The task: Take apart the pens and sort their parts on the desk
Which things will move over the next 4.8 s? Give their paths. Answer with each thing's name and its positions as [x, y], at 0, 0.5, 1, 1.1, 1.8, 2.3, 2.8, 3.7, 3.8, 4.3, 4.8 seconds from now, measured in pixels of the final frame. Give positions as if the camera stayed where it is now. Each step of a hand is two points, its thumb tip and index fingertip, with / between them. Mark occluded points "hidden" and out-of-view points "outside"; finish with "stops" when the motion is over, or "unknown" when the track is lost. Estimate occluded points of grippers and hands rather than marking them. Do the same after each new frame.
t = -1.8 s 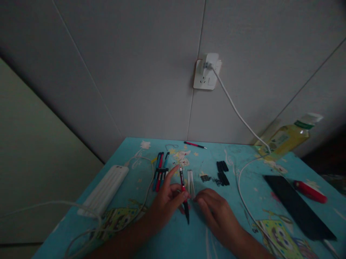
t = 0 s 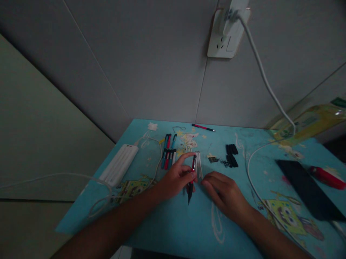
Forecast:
red pen with black grip: [192, 178] [191, 177] [192, 170] [191, 170] [204, 131] stops
left hand: [198, 173]/[196, 156] [195, 170]/[191, 152] [192, 169]/[178, 147] [193, 170]/[180, 148] [192, 167]/[195, 169] [194, 170]/[198, 174] [195, 171]/[199, 175] [195, 172]/[199, 175] [195, 172]/[199, 175] [181, 157]/[184, 155] [177, 159]/[179, 158]
right hand: [205, 184]/[202, 190] [204, 185]/[202, 191] [200, 187]/[199, 185] [200, 186]/[199, 185] [212, 135]/[213, 135] [213, 132]/[214, 132] [214, 131]/[214, 131] [210, 130]/[210, 130] [210, 130]/[209, 130] [212, 156]/[208, 154] [205, 180]/[199, 179]

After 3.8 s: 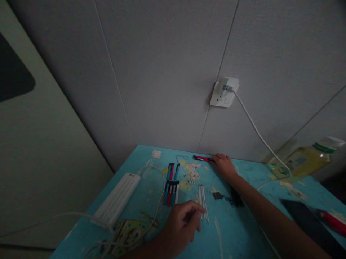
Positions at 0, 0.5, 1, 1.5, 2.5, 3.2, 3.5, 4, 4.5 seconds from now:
white pen barrel with black clip: [177, 192] hidden hidden hidden [190, 192] [197, 205] [198, 202] [202, 204] [203, 207]
left hand: [202, 212]/[205, 215] [186, 192]/[189, 189] [181, 194]/[182, 192] [183, 197]/[185, 196] [188, 196]/[191, 191] [198, 201]/[195, 189] [196, 199]/[190, 193] [198, 203]/[193, 200] [200, 208]/[199, 206]
right hand: [212, 161]/[211, 160] [217, 192]/[212, 189] [211, 223]/[205, 221] [211, 220]/[207, 222] [213, 211]/[209, 211] [204, 178]/[202, 179] [216, 200]/[212, 198] [221, 209]/[213, 200] [221, 216]/[210, 198]

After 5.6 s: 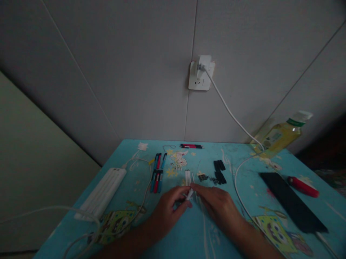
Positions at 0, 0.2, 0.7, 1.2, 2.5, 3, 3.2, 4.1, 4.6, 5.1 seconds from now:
white pen barrel with black clip: [188, 196] [184, 190] [181, 196] hidden hidden hidden hidden hidden hidden hidden
thin white ink refill: hidden hidden hidden hidden [193, 186] [191, 191] [187, 187] [184, 195] [185, 192] hidden
left hand: [189, 202]/[192, 189] [185, 195]/[186, 180] [185, 199]/[188, 193] [195, 198]/[190, 197] [187, 196]/[186, 188] [184, 193]/[182, 192] [181, 192]/[179, 193] [183, 199]/[180, 197] [183, 197]/[181, 197] [181, 195]/[184, 188]
right hand: [201, 198]/[191, 187] [198, 193]/[191, 188] [202, 189]/[197, 187] [206, 187]/[200, 185] [192, 191]/[191, 186] [189, 196]/[188, 194] [195, 191]/[192, 185] [186, 198]/[185, 198] [195, 187]/[193, 186] [202, 183]/[201, 179]

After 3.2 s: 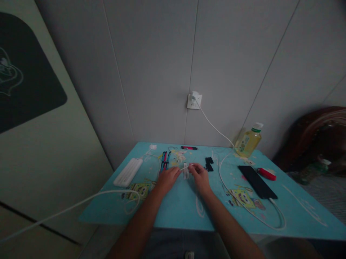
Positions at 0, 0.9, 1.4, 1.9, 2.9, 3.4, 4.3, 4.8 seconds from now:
thin white ink refill: [185, 168] [183, 175] [184, 172] hidden hidden hidden hidden hidden
right hand: [190, 167]/[188, 166] [184, 174]/[183, 177] [190, 168]/[189, 170] [196, 169]/[195, 168] [195, 169]/[196, 168] [192, 167]/[190, 167] [187, 170]/[187, 163] [204, 158]/[203, 155]

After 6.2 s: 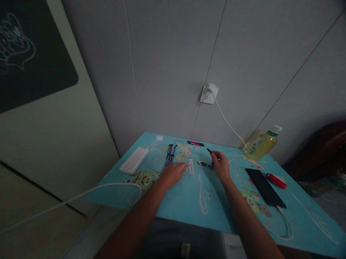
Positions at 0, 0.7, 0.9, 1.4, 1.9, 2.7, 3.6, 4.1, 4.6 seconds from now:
black pen grip section: [210, 152] [196, 164] [194, 166] [191, 169] stops
left hand: [187, 168]/[187, 168] [187, 168]/[189, 167] [188, 169]/[189, 169] [189, 172]/[190, 170] [189, 175]/[189, 171] [190, 176]/[190, 172] [190, 174]/[191, 172] stops
right hand: [213, 154]/[212, 153] [202, 165]/[201, 160] [199, 167]/[198, 162] [196, 170]/[194, 167] [194, 171]/[193, 171] [194, 172]/[193, 174] [207, 165]/[205, 166] [208, 165]/[207, 161] [207, 163]/[205, 162]

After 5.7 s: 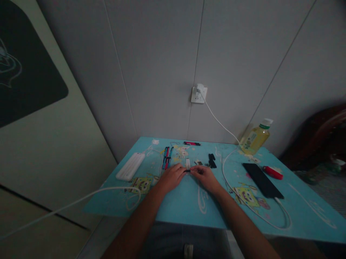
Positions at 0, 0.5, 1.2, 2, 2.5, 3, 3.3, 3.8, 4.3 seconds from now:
white pen barrel with black clip: hidden hidden hidden hidden [181, 164] [185, 165] [185, 164] [189, 159] [215, 150]
black pen grip section: [188, 171] [189, 171] [190, 172] [190, 171] [187, 173] [194, 173] [196, 169] [199, 163] [207, 160]
left hand: [186, 174]/[187, 172] [187, 174]/[189, 172] [187, 174]/[189, 171] [187, 173]/[190, 171] [179, 161]/[181, 157] [180, 160]/[183, 158] [181, 161]/[182, 160] [184, 158]/[186, 158] [193, 171]/[194, 164]
right hand: [192, 172]/[190, 170] [193, 168]/[193, 177] [194, 169]/[194, 177] [194, 171]/[194, 178] [187, 176]/[187, 170] [189, 173]/[187, 170] [191, 170]/[188, 173] [207, 161]/[195, 159] [219, 144]/[214, 147]

